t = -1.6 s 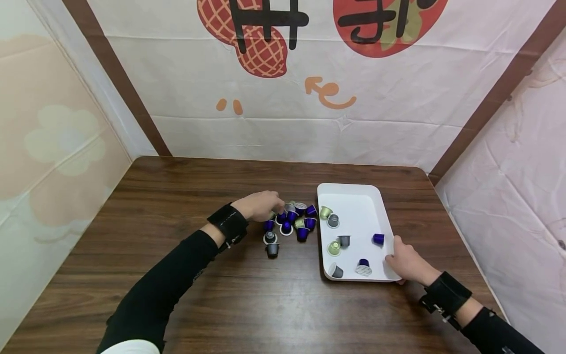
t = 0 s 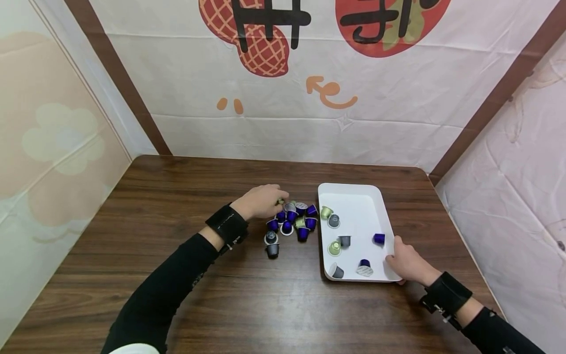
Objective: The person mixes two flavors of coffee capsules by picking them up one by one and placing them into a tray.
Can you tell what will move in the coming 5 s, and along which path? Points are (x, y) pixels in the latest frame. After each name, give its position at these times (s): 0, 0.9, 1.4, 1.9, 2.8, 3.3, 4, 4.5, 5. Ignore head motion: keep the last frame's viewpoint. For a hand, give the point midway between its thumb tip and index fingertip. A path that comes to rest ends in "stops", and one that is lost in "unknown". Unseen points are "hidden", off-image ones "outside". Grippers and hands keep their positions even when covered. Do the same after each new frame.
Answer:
light green coffee capsule: (279, 202) (323, 214) (356, 233) (362, 254) (354, 250) stops
gray coffee capsule: (272, 251) (272, 251) (272, 251) (272, 251) (272, 251) (276, 251) (281, 254) (302, 221) (322, 191)
left hand: (273, 203) (312, 215) (346, 238) (357, 248) (278, 239) (267, 254) (270, 258) (297, 228) (318, 199)

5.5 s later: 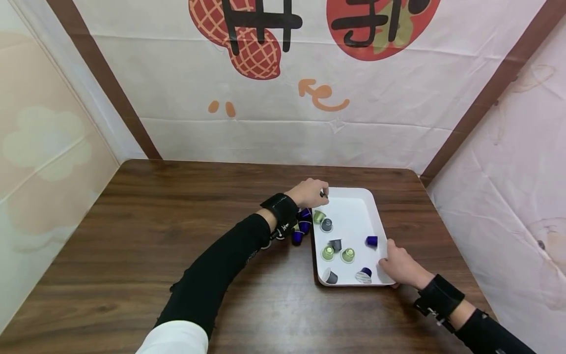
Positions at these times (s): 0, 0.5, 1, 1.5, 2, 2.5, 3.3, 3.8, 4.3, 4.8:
gray coffee capsule: (323, 193) (327, 210) stops
gray coffee capsule: (264, 242) (264, 242) (264, 242) (264, 242) (261, 244) (263, 242) (295, 227) (325, 221) (339, 222) (354, 223)
left hand: (316, 200) (309, 195) (272, 228) (254, 241) (254, 244) (256, 244) (287, 230) (315, 224) (327, 224) (313, 209)

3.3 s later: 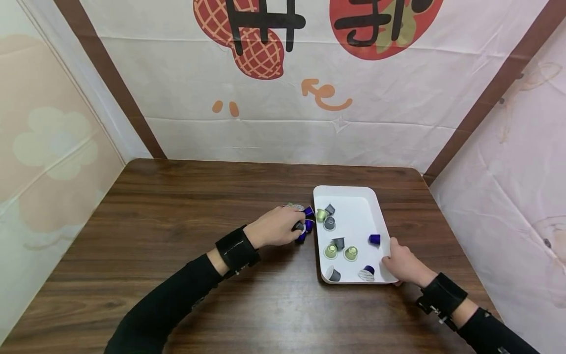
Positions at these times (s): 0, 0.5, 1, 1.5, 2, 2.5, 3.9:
gray coffee capsule: (299, 226) (329, 221) (343, 222) (357, 223) stops
blue coffee capsule: (270, 226) (270, 226) (270, 226) (270, 226) (270, 226) (271, 225) (302, 217)
left hand: (290, 229) (318, 223) (330, 224) (317, 208) (274, 211) (264, 229) (295, 218)

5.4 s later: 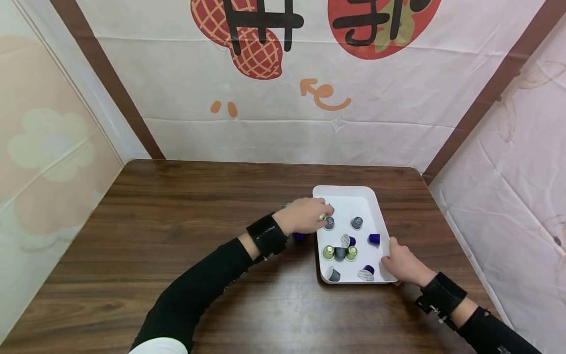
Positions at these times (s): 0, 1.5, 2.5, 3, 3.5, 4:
blue coffee capsule: hidden (283, 238) (309, 224) (326, 232) (330, 238) (326, 243)
left hand: (315, 220) (273, 241) (301, 225) (318, 235) (322, 241) (304, 222)

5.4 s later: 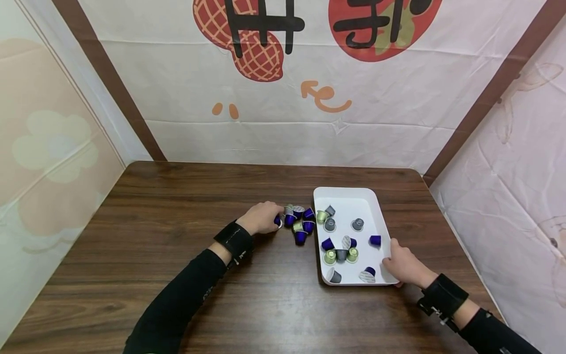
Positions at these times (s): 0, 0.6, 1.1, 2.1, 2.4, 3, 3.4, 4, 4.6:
blue coffee capsule: (279, 221) (287, 210) (308, 197) (324, 197) stops
left hand: (268, 222) (277, 212) (299, 199) (313, 195) (286, 197) (279, 210) (277, 210) (275, 206) (280, 203)

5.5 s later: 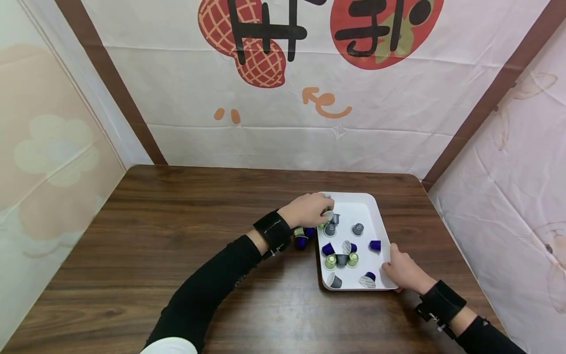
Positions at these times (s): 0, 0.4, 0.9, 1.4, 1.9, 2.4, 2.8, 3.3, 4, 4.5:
gray coffee capsule: (328, 214) (342, 220) (341, 232) stops
blue coffee capsule: (290, 225) (290, 225) (290, 225) (290, 225) (291, 224) (292, 226) (293, 214) (315, 209) (342, 211) (353, 219)
left hand: (319, 215) (332, 222) (318, 210) (281, 219) (280, 226) (283, 226) (285, 217) (309, 209) (334, 209) (337, 208)

